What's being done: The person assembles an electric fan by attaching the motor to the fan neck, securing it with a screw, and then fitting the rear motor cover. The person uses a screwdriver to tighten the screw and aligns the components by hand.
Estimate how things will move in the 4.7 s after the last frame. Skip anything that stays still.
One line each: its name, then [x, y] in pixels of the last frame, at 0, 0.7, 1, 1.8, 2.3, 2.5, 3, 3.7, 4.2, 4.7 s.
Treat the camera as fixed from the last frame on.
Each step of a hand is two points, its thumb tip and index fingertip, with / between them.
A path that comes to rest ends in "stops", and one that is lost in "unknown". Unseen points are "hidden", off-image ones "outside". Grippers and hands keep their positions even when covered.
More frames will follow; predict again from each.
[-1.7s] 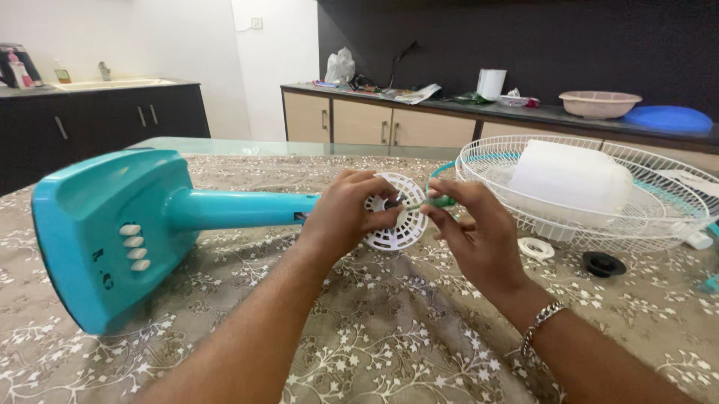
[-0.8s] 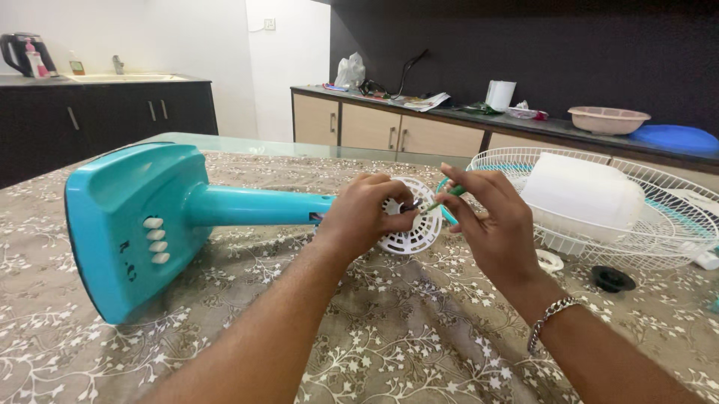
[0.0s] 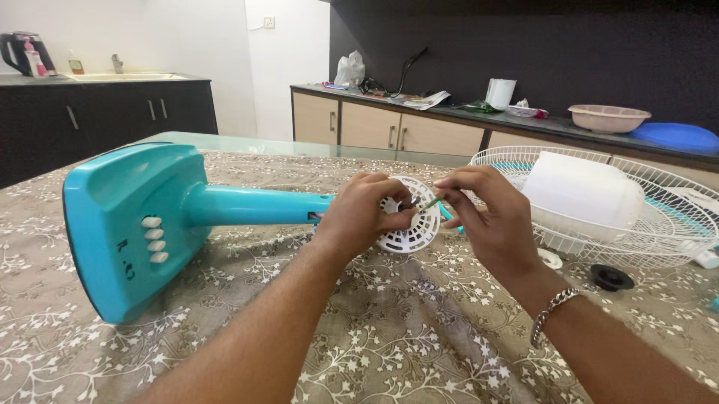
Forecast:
green screwdriver: [436, 200] [448, 192] [443, 194] [444, 192] [444, 187] [448, 190] [447, 186] [468, 224] [487, 252] [487, 273]
left hand: [413, 220]/[406, 203] [413, 216]/[405, 203] [414, 217]/[406, 200] [415, 220]/[407, 203] [414, 221]/[409, 201] [414, 222]/[410, 202] [414, 214]/[406, 202] [415, 245]/[397, 185] [409, 268]/[411, 204] [294, 210]/[287, 222]
right hand: [446, 195]/[440, 177] [444, 200]/[445, 162] [438, 204]/[439, 171] [440, 197]/[435, 161] [439, 194]/[438, 157] [447, 198]/[447, 172] [433, 191]/[446, 169] [455, 231]/[454, 211] [473, 255]/[470, 249] [479, 230]/[483, 234]

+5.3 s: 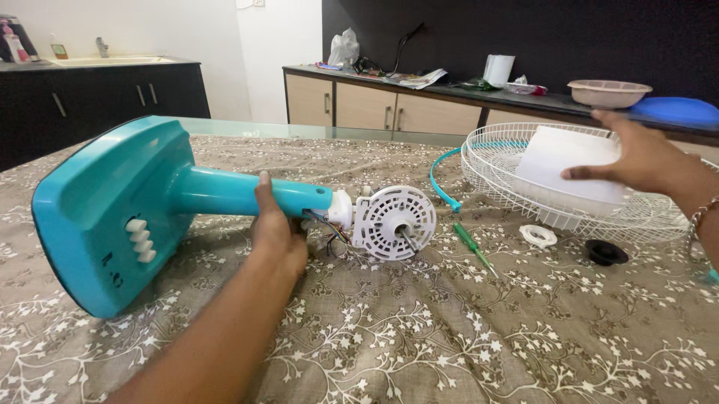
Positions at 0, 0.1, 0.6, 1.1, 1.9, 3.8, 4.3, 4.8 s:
white plastic motor cover: [571, 169] [567, 173] [580, 94] [473, 153] [416, 146] [501, 172] [493, 172] [492, 177]
left hand: [262, 176]/[278, 189] [259, 177]/[275, 186] [234, 192]/[246, 217] [397, 152]/[375, 106] [344, 145]/[362, 171] unknown
right hand: [566, 178]/[598, 119] [564, 192]/[581, 134] [561, 134]/[619, 72] [549, 120]/[461, 126] [456, 184]/[482, 128] [551, 154]/[493, 163] [546, 147]/[485, 157] [527, 156]/[520, 160]

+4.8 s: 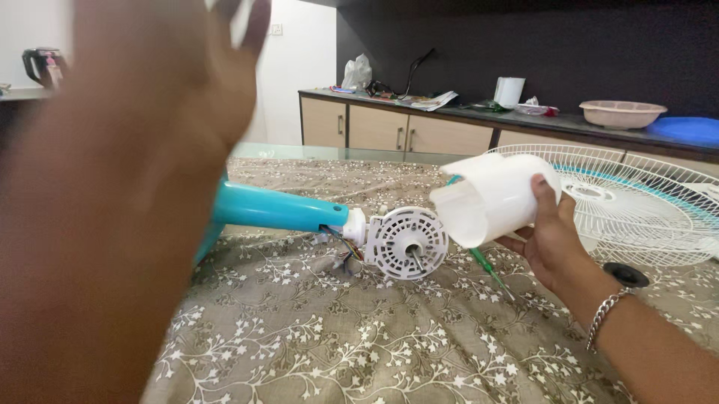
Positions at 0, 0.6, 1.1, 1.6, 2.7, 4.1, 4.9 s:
teal fan body with motor: [250, 206] [250, 206] [253, 204] [244, 173] [237, 174] [244, 159] [245, 145]
white plastic motor cover: [494, 198] [481, 211] [479, 219] [479, 205] [447, 229] [401, 232] [414, 235]
left hand: [208, 1]/[199, 22] [306, 188]/[309, 215] [320, 189]/[310, 206] [295, 162]/[311, 169] [282, 180]/[292, 177] [297, 173]/[309, 172] [306, 167]/[316, 160]
right hand: [534, 176]/[528, 179] [505, 194]/[528, 188] [505, 199]/[522, 188] [522, 179]/[508, 189] [478, 204]/[477, 211] [432, 206]/[407, 222] [443, 201]/[420, 226]

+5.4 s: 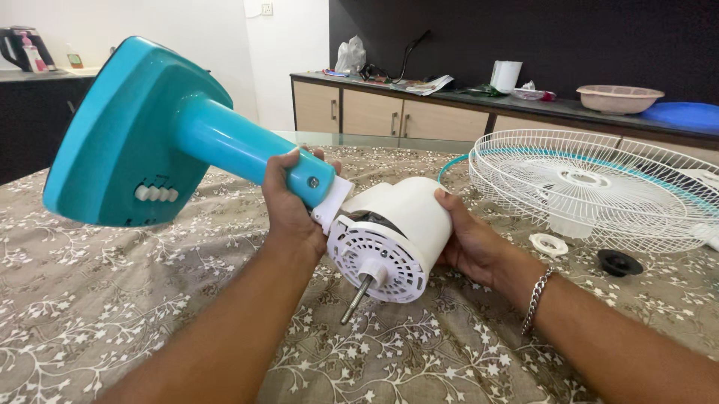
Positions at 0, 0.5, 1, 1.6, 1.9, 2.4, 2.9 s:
teal fan body with motor: [222, 137] [218, 123] [222, 135] [241, 153] [244, 145] [206, 183] [211, 189]
white plastic motor cover: [407, 220] [404, 209] [417, 209] [437, 220] [440, 222] [392, 222] [396, 215]
left hand: [294, 153]/[306, 150] [296, 146]/[304, 140] [287, 146]/[301, 144] [301, 144]/[326, 165] [311, 158]/[320, 165] [273, 158]/[281, 187] [285, 164]/[286, 202]
right hand: [440, 186]/[412, 203] [440, 179]/[423, 186] [453, 173]/[423, 190] [444, 182]/[412, 229] [436, 184]/[413, 233] [424, 205]/[402, 188] [378, 224]/[427, 158]

